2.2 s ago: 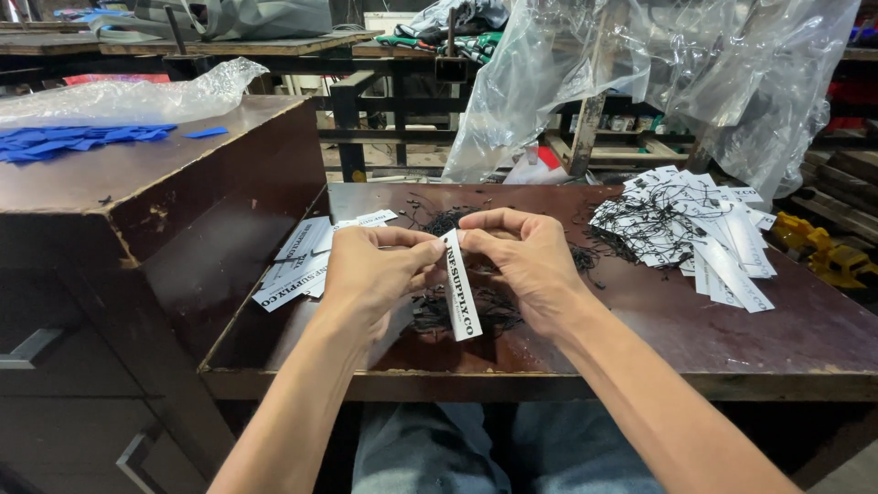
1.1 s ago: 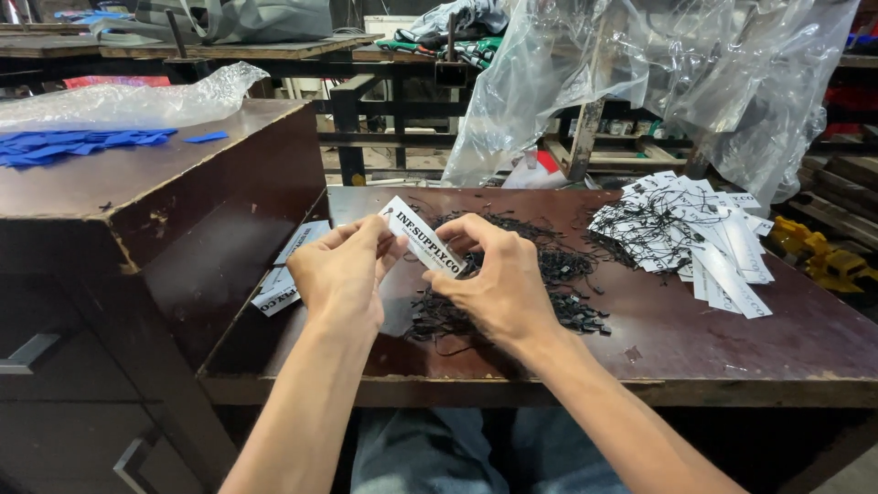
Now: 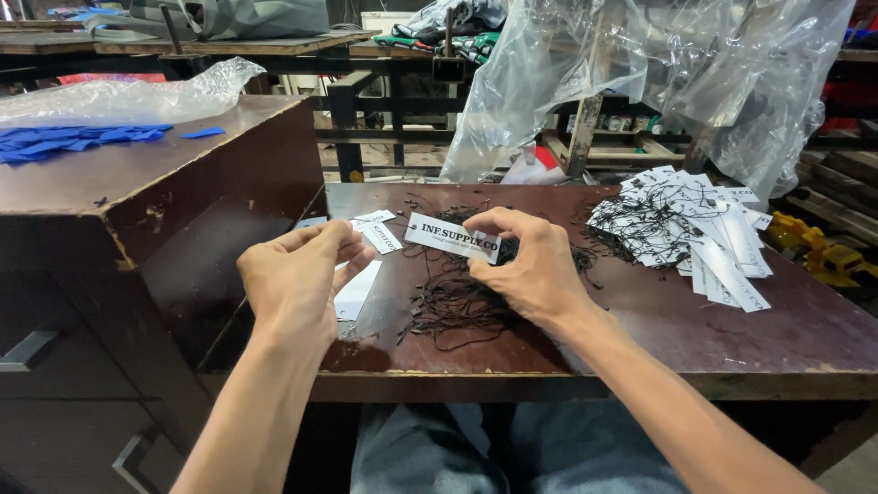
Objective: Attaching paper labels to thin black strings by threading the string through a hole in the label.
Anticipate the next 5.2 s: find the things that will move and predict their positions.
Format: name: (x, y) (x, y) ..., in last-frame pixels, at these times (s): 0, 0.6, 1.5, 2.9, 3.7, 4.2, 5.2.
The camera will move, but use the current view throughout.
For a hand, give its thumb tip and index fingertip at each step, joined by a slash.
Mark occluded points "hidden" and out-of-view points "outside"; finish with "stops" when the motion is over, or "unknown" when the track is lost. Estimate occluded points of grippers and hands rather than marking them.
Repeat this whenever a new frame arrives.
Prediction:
white printed paper label: (453, 237) (474, 244) (516, 236) (726, 268) (728, 276) hidden hidden
heap of black strings: (464, 281) (464, 281) (464, 281) (464, 281) (471, 252) (435, 253) (453, 258)
thin black string: (388, 226) (391, 238) (406, 239) hidden hidden hidden hidden
left hand: (353, 230)/(352, 231) (331, 233)/(333, 234) (327, 250)/(322, 251) (388, 273)/(386, 277) (392, 277)/(389, 284) stops
right hand: (467, 261)/(466, 228) (487, 267)/(488, 231) (522, 259)/(529, 227) (730, 243)/(767, 247) (496, 239)/(519, 222) (456, 232)/(458, 214) (595, 250)/(574, 246)

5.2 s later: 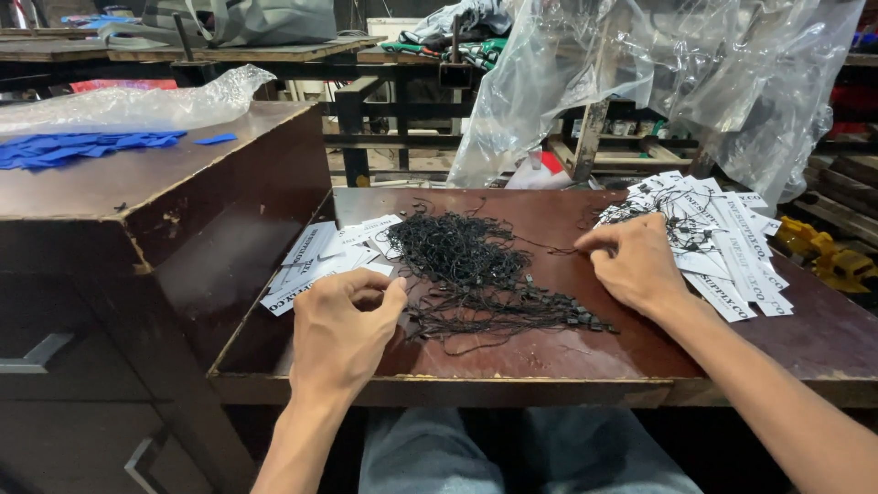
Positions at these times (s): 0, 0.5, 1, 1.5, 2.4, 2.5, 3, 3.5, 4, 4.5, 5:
left hand: (401, 281)/(402, 291) (399, 279)/(400, 290) (400, 281)/(402, 292) (397, 277)/(404, 290) (430, 295)/(438, 289) (436, 290)/(441, 282) (346, 279)/(341, 265) (355, 277)/(347, 267) (349, 276)/(343, 272) stops
right hand: (603, 255)/(582, 251) (602, 252)/(595, 243) (552, 224)/(546, 220) (548, 232)/(538, 224) (519, 283)/(508, 269) (514, 274)/(504, 265) (535, 316)/(529, 279) (522, 266)/(525, 254) (489, 345)/(493, 282) (465, 301)/(464, 283) (434, 334)/(425, 334)

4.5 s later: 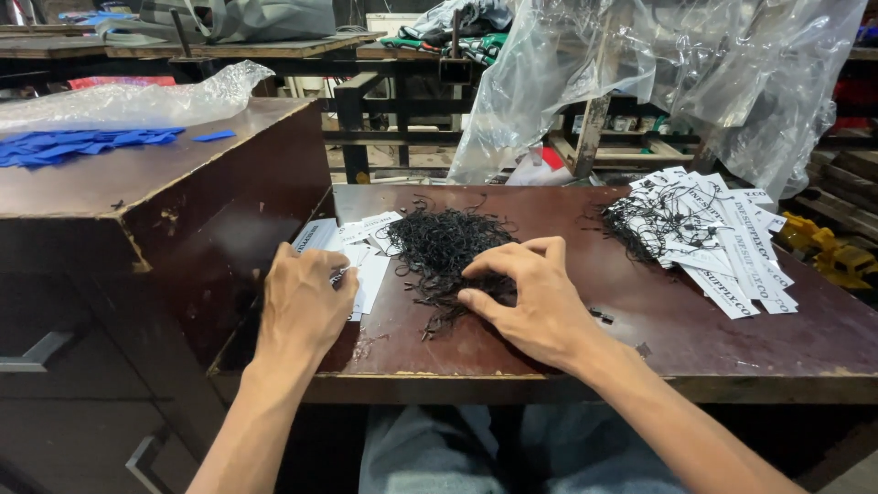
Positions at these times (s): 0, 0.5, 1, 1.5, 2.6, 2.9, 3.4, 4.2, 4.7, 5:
white printed paper label: hidden hidden hidden hidden (361, 285) (407, 300) (438, 301) (445, 307) (448, 310) (444, 315)
thin black string: hidden (428, 332) (434, 314) (482, 282) (470, 278) (469, 280) (477, 273) stops
left hand: (348, 273)/(343, 270) (345, 273)/(341, 268) (328, 263)/(331, 261) (317, 284)/(312, 276) (361, 282)/(353, 267) (420, 293)/(411, 261) (441, 297)/(446, 258) (458, 293)/(461, 268) (462, 291)/(464, 269) (467, 283)/(476, 260)
right hand: (466, 298)/(465, 280) (435, 331)/(426, 331) (439, 305)/(439, 308) (484, 273)/(485, 267) (472, 290)/(477, 270) (470, 289)/(475, 267) (472, 279)/(476, 252) stops

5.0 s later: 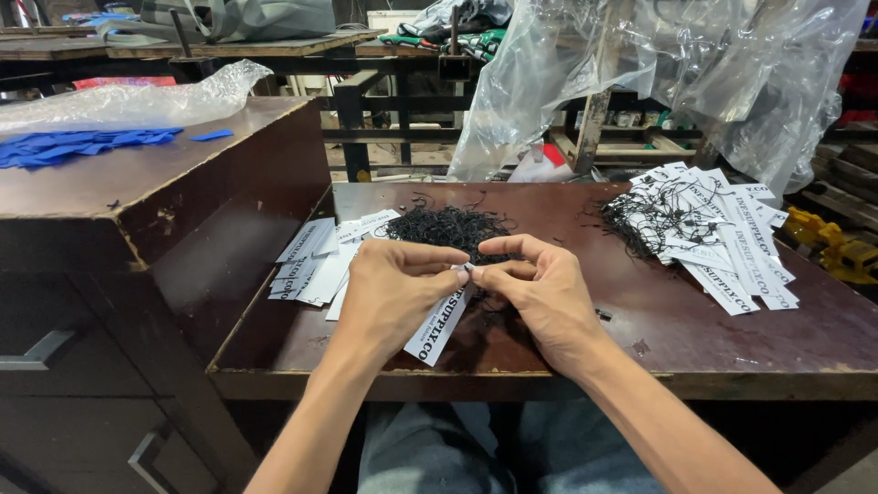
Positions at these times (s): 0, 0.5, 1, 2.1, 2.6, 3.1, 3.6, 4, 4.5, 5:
white printed paper label: (440, 314) (441, 316) (448, 298) (484, 266) (495, 264) (501, 260) (521, 248) (665, 186) (707, 197) (707, 196)
thin black string: (468, 268) (466, 266) (433, 256) (409, 243) (373, 250) (363, 263) (370, 280) hidden hidden hidden
left hand: (462, 281)/(471, 259) (459, 280)/(467, 264) (423, 264)/(420, 255) (376, 253)/(367, 240) (340, 263)/(329, 250) (316, 269)/(312, 275) (353, 292)/(348, 285) (374, 295)/(373, 293) (372, 302)/(374, 302) (370, 302)/(374, 303)
right hand: (465, 280)/(470, 250) (463, 276)/(470, 248) (429, 320)/(460, 267) (483, 296)/(492, 261) (490, 293)/(503, 259) (497, 286)/(507, 251) (518, 273)/(527, 244) (647, 200)/(680, 187) (689, 206)/(723, 208) (685, 201)/(719, 191)

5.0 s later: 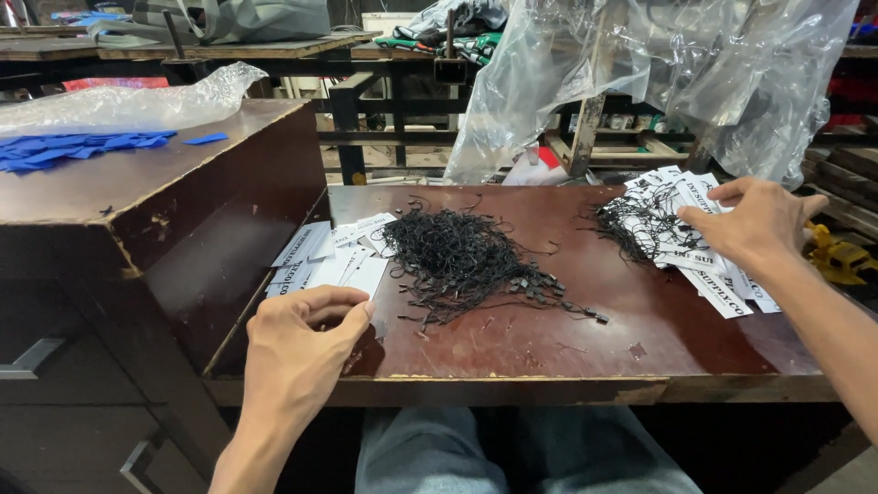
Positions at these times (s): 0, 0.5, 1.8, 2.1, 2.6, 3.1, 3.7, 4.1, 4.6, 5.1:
thin black string: hidden hidden (454, 310) (464, 303) (459, 298) (485, 282) stops
left hand: (368, 307)/(372, 307) (368, 308)/(374, 309) (437, 316)/(446, 320) (456, 303)/(461, 309) (432, 290)/(438, 299) (404, 286)/(408, 290) (334, 259)/(329, 255) (332, 256)/(320, 254) (315, 250)/(317, 243) (302, 241)/(315, 245)
right hand: (679, 205)/(713, 195) (657, 177)/(681, 167) (466, 320)/(459, 310) (469, 318)/(464, 306) (473, 297)/(470, 297) (492, 289)/(485, 287) stops

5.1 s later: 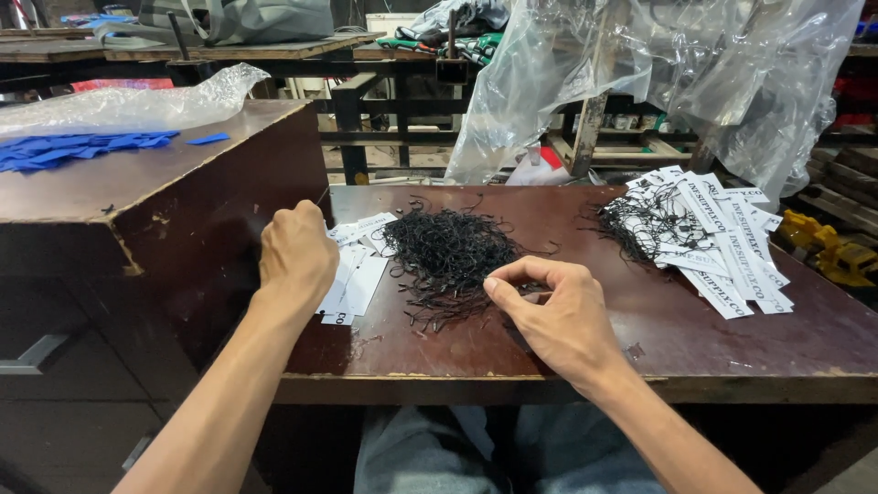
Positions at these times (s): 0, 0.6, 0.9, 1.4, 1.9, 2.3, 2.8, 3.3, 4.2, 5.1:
white printed paper label: hidden (397, 262) (451, 284) (466, 317) (467, 283) (477, 285) (482, 284) (505, 310) (494, 326) (467, 339)
thin black string: (483, 283) (484, 283) (481, 285) (475, 285) (483, 281) (487, 280) (491, 280) (490, 274) (506, 272) (506, 270)
left hand: (302, 240)/(315, 244) (378, 274)/(385, 256) (441, 303)/(447, 284) (475, 317)/(465, 290) (465, 309)/(469, 281) (474, 310)/(482, 282) (481, 306)/(491, 279) (482, 279)/(495, 270) (503, 287)/(499, 279) (494, 287)/(509, 284)
right hand: (488, 286)/(482, 283) (491, 289)/(484, 285) (487, 285)/(480, 283) (478, 290)/(471, 293) (487, 283)/(485, 283) (488, 285)/(484, 283) (490, 285)/(489, 287) (490, 279)/(485, 280) (502, 282)/(487, 293) (488, 276)/(493, 300)

